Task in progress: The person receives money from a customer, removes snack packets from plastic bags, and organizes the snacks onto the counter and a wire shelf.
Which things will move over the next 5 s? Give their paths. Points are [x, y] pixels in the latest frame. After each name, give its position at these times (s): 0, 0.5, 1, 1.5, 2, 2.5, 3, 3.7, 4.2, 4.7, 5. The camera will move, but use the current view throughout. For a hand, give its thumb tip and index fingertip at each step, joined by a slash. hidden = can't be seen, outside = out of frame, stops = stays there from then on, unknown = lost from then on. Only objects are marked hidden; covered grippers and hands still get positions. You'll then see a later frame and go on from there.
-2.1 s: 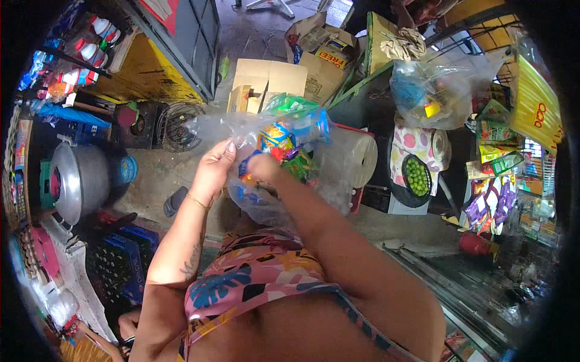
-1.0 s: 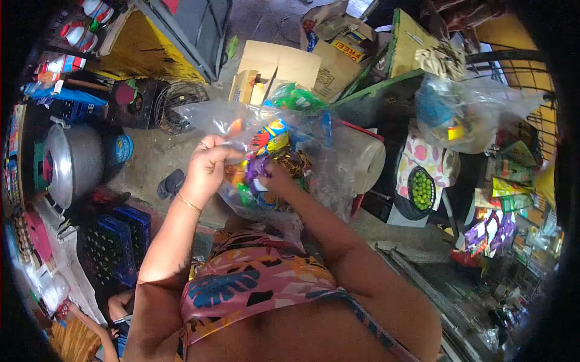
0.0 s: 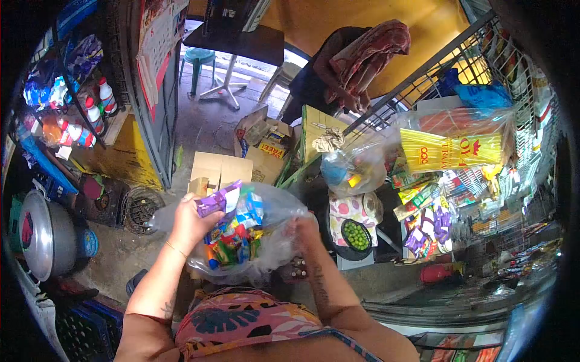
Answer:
clear plastic bag of mostly blue and green snack packets: [245, 231] [240, 229] [244, 235] [270, 234] [257, 238] [264, 232] [263, 232] [263, 229] [272, 228] [261, 233] [253, 240]
purple checkered snack packet: [220, 199] [203, 223] [217, 220] [224, 224] [225, 237] [222, 234] [223, 234] [225, 229] [234, 228] [225, 235] [223, 249]
yellow and brown snack packet: hidden hidden hidden hidden hidden hidden hidden [255, 241] [220, 210] [216, 215] [215, 230]
left hand: [219, 217]/[210, 210] [205, 235]/[195, 229] [221, 236]/[214, 225] [228, 237]/[219, 231] [228, 245]/[222, 240] [225, 241]/[222, 237] [227, 241]/[224, 236] [227, 235]/[223, 229] [232, 226]/[229, 216] [227, 238]/[217, 222] [224, 252]/[213, 234]
right hand: [291, 224]/[289, 227] [274, 208]/[277, 194] [289, 209]/[293, 185] [326, 208]/[317, 198] [291, 223]/[289, 214] [271, 247]/[272, 238] [258, 229]/[259, 226] [258, 229]/[259, 223] [237, 208]/[230, 207] [286, 230]/[288, 223] [279, 234]/[280, 230]

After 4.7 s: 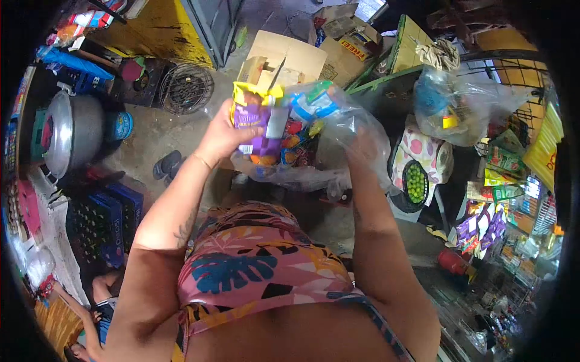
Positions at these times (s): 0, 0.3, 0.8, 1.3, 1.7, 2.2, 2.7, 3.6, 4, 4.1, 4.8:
clear plastic bag of mostly blue and green snack packets: [313, 136] [300, 143] [295, 135] [344, 173] [352, 178] [361, 176] [292, 139] [300, 140] [289, 137] [297, 138] [291, 119]
purple checkered snack packet: [261, 127] [255, 145] [235, 134] [264, 143] [300, 161] [258, 125] [235, 118] [241, 75] [223, 98] [224, 102] [225, 96]
yellow and brown snack packet: [256, 98] [251, 118] [222, 100] [255, 104] [302, 130] [240, 77] [223, 92] [227, 46] [213, 71] [215, 75] [213, 66]
left hand: [262, 131]/[254, 107] [255, 148]/[247, 122] [236, 135]/[224, 109] [265, 148]/[255, 113] [302, 167]/[295, 138] [262, 130]/[244, 90] [237, 119]/[225, 101] [239, 75]/[236, 55] [224, 99]/[215, 80] [225, 104]/[216, 83] [223, 97]/[216, 76]
right hand: [345, 143]/[351, 135] [336, 145]/[338, 140] [373, 130]/[366, 128] [432, 214]/[428, 210] [410, 209]/[417, 210] [452, 188]/[451, 187] [325, 162]/[328, 146] [274, 213]/[263, 197] [304, 169]/[327, 155] [316, 165]/[341, 153] [378, 115]/[371, 111]

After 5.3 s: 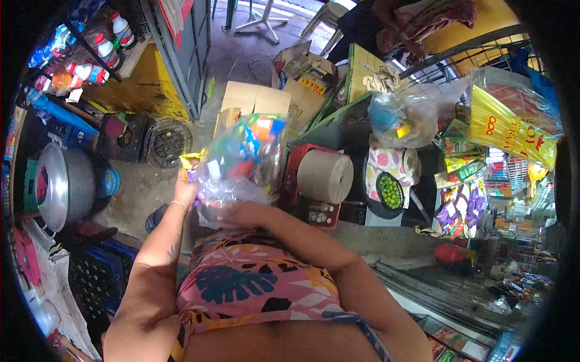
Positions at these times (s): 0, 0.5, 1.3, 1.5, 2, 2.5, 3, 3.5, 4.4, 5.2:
clear plastic bag of mostly blue and green snack packets: [240, 165] [243, 164] [282, 162] [290, 167] [286, 174] [270, 180] [273, 173] [280, 175] [296, 178] [305, 184]
purple checkered snack packet: [192, 176] [196, 178] [219, 146] [216, 145] [208, 135] [213, 162] [187, 165] [221, 169] [466, 223] hidden
yellow and brown snack packet: [190, 162] [192, 163] [205, 115] [201, 103] [195, 98] [206, 128] [176, 133] [215, 132] [473, 209] hidden
left hand: [196, 173]/[196, 168] [206, 180]/[199, 170] [217, 148]/[209, 125] [213, 148]/[211, 118] [207, 140]/[199, 108] [213, 165]/[205, 136] [184, 168]/[176, 141] [219, 171]/[214, 141] [258, 162]/[256, 161] [267, 165]/[264, 170]
right hand: [217, 222]/[205, 202] [217, 219]/[211, 204] [363, 158]/[360, 142] [387, 164]/[384, 144] [368, 162]/[381, 144] [270, 172]/[270, 160] [352, 128]/[356, 129] [265, 182]/[269, 148] [479, 228]/[480, 224] [363, 209]/[367, 205]

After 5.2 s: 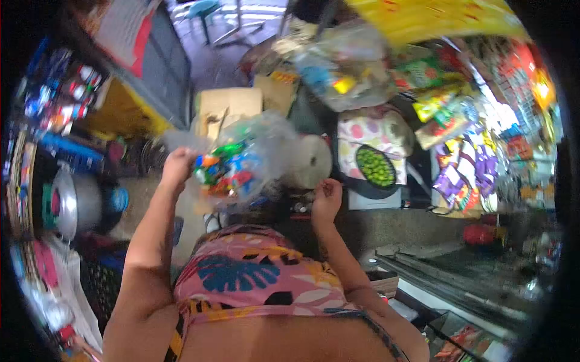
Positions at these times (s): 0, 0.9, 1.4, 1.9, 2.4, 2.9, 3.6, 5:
clear plastic bag of mostly blue and green snack packets: [240, 165] [177, 166] [138, 164] [166, 175] [126, 175] [180, 180] [107, 132] [161, 153]
left hand: [196, 152]/[195, 157] [141, 165]/[147, 168] [125, 147]/[135, 147] [149, 164]/[159, 167] [113, 172]/[139, 169] [80, 126]/[103, 116] [111, 80]/[123, 76] [176, 134]/[184, 130]
right hand: [320, 186]/[325, 181] [258, 155]/[268, 151] [276, 147]/[276, 140] [270, 174]/[282, 164] [224, 199]/[223, 179] [243, 179]/[248, 177] [206, 190]/[213, 170] [275, 187]/[278, 172]

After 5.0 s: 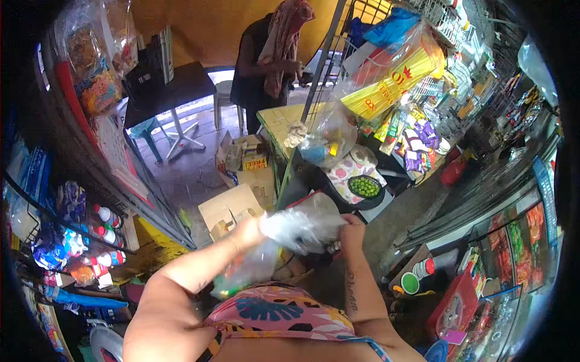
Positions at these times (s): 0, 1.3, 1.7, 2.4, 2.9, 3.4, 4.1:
clear plastic bag of mostly blue and green snack packets: [272, 249] [292, 225] [254, 221] [268, 242] [279, 231] stops
left hand: [270, 232]/[270, 227] [226, 131]/[233, 124] [257, 184]/[262, 181] [286, 259]/[298, 251] outside stops
right hand: [344, 227]/[338, 219] [335, 230]/[338, 228] [297, 319]/[301, 321] outside outside outside outside

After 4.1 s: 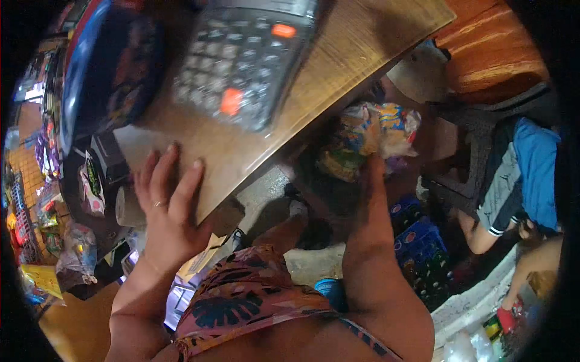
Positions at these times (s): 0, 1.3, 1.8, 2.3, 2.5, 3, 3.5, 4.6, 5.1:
clear plastic bag of mostly blue and green snack packets: [148, 246] [148, 246] [148, 246] [148, 246] [148, 246] [148, 246] [148, 246] [149, 268] [152, 272]
full clear plastic bag of purple, yellow and red snack packets: [372, 140] [133, 320] [135, 320] [138, 316] [137, 316] [147, 303] [127, 292] stops
left hand: [205, 207]/[196, 161] [127, 326]/[121, 326] [132, 330]/[131, 331] [169, 324]/[168, 325] [167, 316]/[171, 316] [167, 307]/[172, 307] [148, 288]/[147, 287] [157, 292]/[159, 284] [148, 294]/[147, 290]
right hand: [364, 159]/[369, 156] [129, 317]/[115, 315] [130, 321]/[123, 318] [127, 315]/[122, 311] [134, 319]/[131, 316] [142, 315]/[139, 311] [126, 288]/[121, 286] [149, 280]/[148, 270] [157, 278]/[153, 268]

